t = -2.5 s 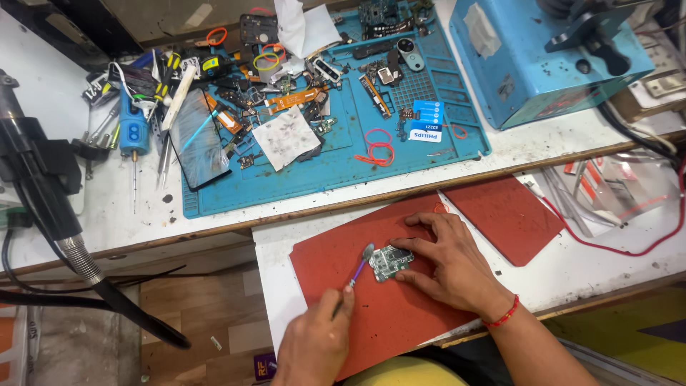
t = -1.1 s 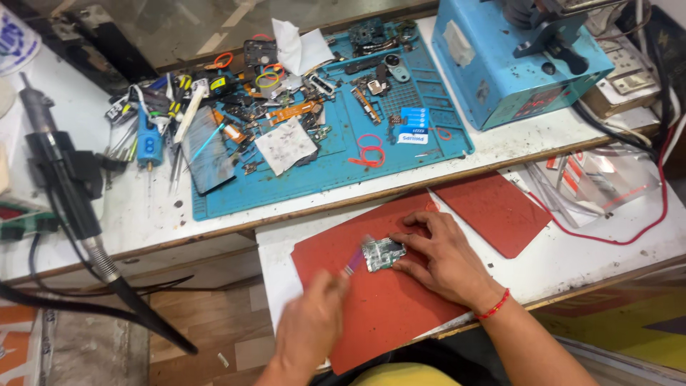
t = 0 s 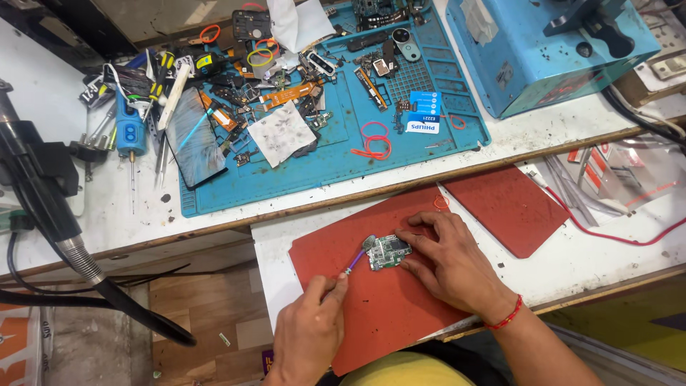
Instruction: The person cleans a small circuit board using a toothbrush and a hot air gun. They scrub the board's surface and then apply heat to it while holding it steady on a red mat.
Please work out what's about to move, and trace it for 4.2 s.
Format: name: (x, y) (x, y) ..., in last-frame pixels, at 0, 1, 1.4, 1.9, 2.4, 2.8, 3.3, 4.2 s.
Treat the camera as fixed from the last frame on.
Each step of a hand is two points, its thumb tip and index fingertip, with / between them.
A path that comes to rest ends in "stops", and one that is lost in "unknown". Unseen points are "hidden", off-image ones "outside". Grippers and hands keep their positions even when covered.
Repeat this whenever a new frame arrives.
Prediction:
purple toothbrush: (346, 272) (364, 288) (367, 256) (369, 258) (350, 272) (345, 265) (350, 266) (345, 261)
left hand: (334, 299)/(343, 277) (354, 308)/(361, 292) (358, 279)/(361, 266) (356, 285)/(360, 270) (341, 295)/(346, 278) (334, 288)/(342, 272) (337, 292)/(346, 272) (335, 284)/(339, 271)

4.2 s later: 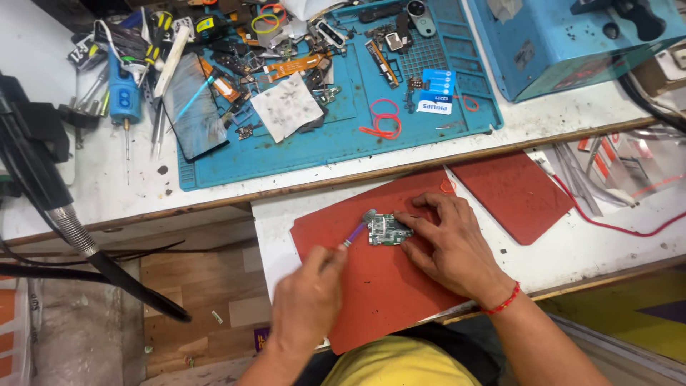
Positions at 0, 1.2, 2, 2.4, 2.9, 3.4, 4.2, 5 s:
purple toothbrush: (346, 244) (447, 228) (412, 213) (400, 243) (397, 248) (407, 237) (404, 224) (417, 228)
left hand: (335, 267)/(340, 254) (387, 248)/(372, 211) (390, 253)/(369, 225) (390, 254)/(367, 229) (389, 259)/(371, 213) (391, 257)/(374, 226) (394, 259)/(372, 216) (393, 249)/(372, 219)
right hand: (408, 246)/(400, 214) (450, 243)/(443, 204) (437, 248)/(421, 208) (431, 280)/(402, 234) (433, 287)/(400, 240) (439, 270)/(403, 230) (442, 262)/(409, 220) (452, 272)/(418, 222)

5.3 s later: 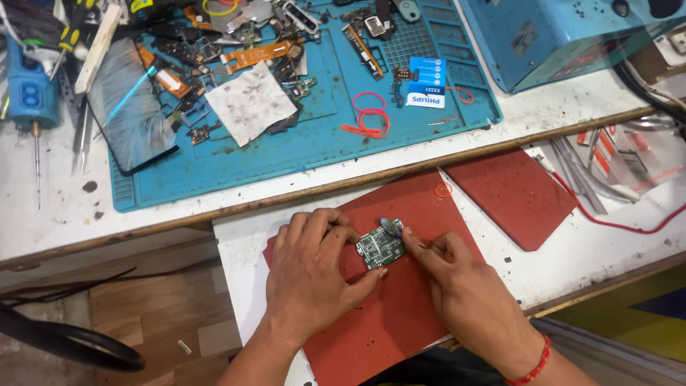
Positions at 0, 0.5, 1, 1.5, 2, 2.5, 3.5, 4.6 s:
purple toothbrush: (405, 236) (404, 229) (393, 242) (387, 249) (402, 227) (371, 240) (381, 231) (379, 242)
left hand: (377, 273)/(354, 242) (379, 274)/(356, 243) (379, 271)/(354, 240) (376, 273)/(353, 242) (380, 274)/(354, 234) (380, 275)/(357, 231) (376, 268)/(351, 236) (378, 267)/(356, 227)
right hand: (436, 277)/(404, 229) (442, 279)/(410, 227) (435, 286)/(396, 234) (432, 294)/(396, 246) (435, 268)/(406, 224) (422, 281)/(382, 240) (426, 275)/(389, 227) (432, 292)/(388, 234)

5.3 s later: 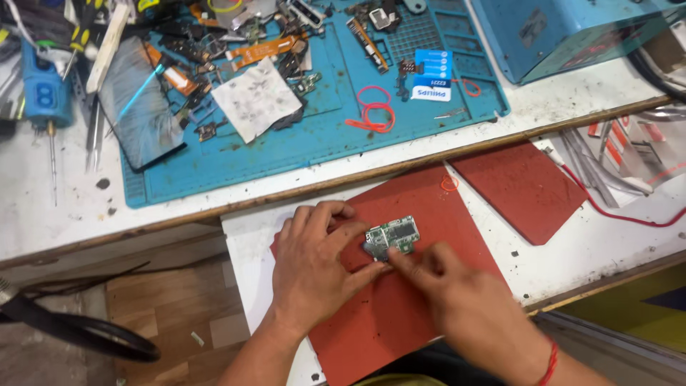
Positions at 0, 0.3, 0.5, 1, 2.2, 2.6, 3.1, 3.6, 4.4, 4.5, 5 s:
purple toothbrush: (384, 254) (400, 224) (398, 265) (408, 228) (396, 263) (400, 229) (409, 247) (400, 250) (381, 270) (404, 236) (391, 238)
small green circuit board: (391, 237) (388, 246) (392, 247) (386, 242) (392, 242) (389, 242) (393, 245) (384, 241) (387, 244) (384, 251) (378, 251)
left hand: (381, 271)/(365, 232) (383, 276)/(362, 235) (384, 274)/(361, 228) (380, 275)/(362, 233) (381, 274)/(359, 229) (380, 273)/(364, 231) (384, 272)/(360, 234) (376, 258)/(354, 238) (375, 268)/(355, 242) (378, 271)/(355, 245) (372, 280)/(349, 246)
right hand: (443, 295)/(392, 246) (445, 264)/(407, 219) (453, 315)/(408, 261) (447, 276)/(412, 224) (445, 305)/(402, 254) (433, 274)/(407, 226) (447, 293)/(409, 238) (419, 284)/(409, 252) (421, 303)/(391, 264) (443, 296)/(417, 240) (432, 289)/(398, 234)

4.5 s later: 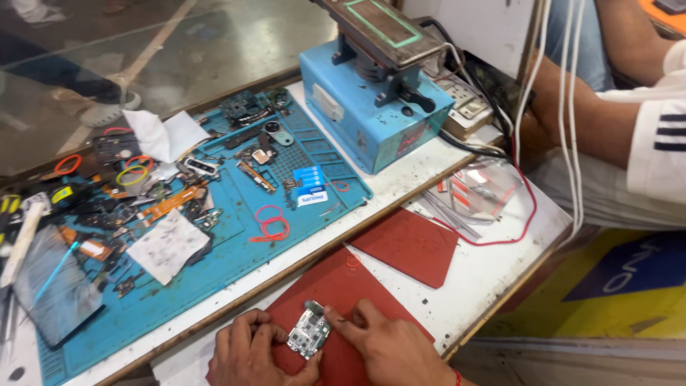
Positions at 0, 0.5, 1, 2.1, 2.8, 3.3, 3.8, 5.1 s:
purple toothbrush: (322, 311) (310, 318) (317, 327) (312, 315) (302, 319) (289, 345) (299, 334) (310, 342)
small green circuit board: (310, 332) (297, 334) (297, 332) (292, 331) (292, 330) (295, 327) stops
left hand: (311, 354)/(281, 338) (302, 363)/(273, 340) (307, 362)/(274, 343) (306, 362)/(269, 333) (303, 363)/(268, 330) (300, 359)/(268, 328) (301, 360)/(273, 330) (304, 359)/(276, 336)
right hand: (372, 352)/(333, 310) (357, 349)/(314, 312) (367, 353)/(320, 323) (360, 341)/(315, 314) (348, 340)/(306, 315) (346, 361)/(298, 340) (347, 355)/(302, 332) (357, 352)/(309, 336)

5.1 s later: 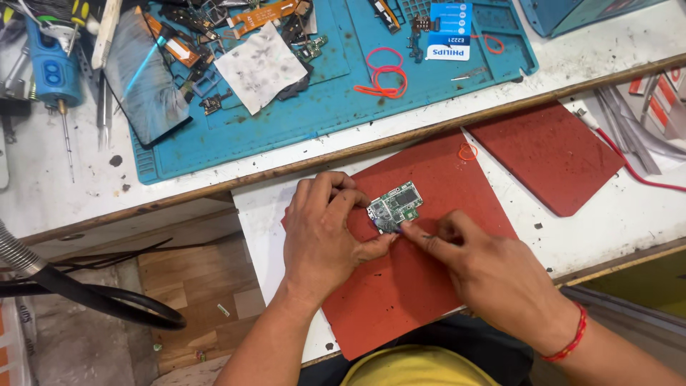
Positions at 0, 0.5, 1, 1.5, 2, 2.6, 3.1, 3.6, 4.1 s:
purple toothbrush: (399, 227) (398, 213) (412, 205) (404, 216) (391, 231) (367, 227) (377, 230) (354, 238) (358, 218)
small green circuit board: (394, 207) (396, 205) (395, 210) (402, 195) (399, 199) (399, 199) (399, 199) (391, 203) (392, 204)
left hand: (387, 241)/(364, 209) (387, 240)/(364, 207) (388, 237)/(363, 196) (401, 230)/(376, 200) (400, 244)/(388, 218) (378, 233)/(370, 212) (376, 240)/(380, 223) (346, 262)/(346, 242) (354, 248)/(349, 237)
right hand: (449, 257)/(400, 222) (454, 249)/(402, 210) (463, 244)/(415, 198) (421, 244)/(409, 211) (398, 262)/(401, 221) (406, 257)/(401, 208) (406, 189)/(394, 180) (412, 214)/(395, 171) (416, 212)/(397, 173)

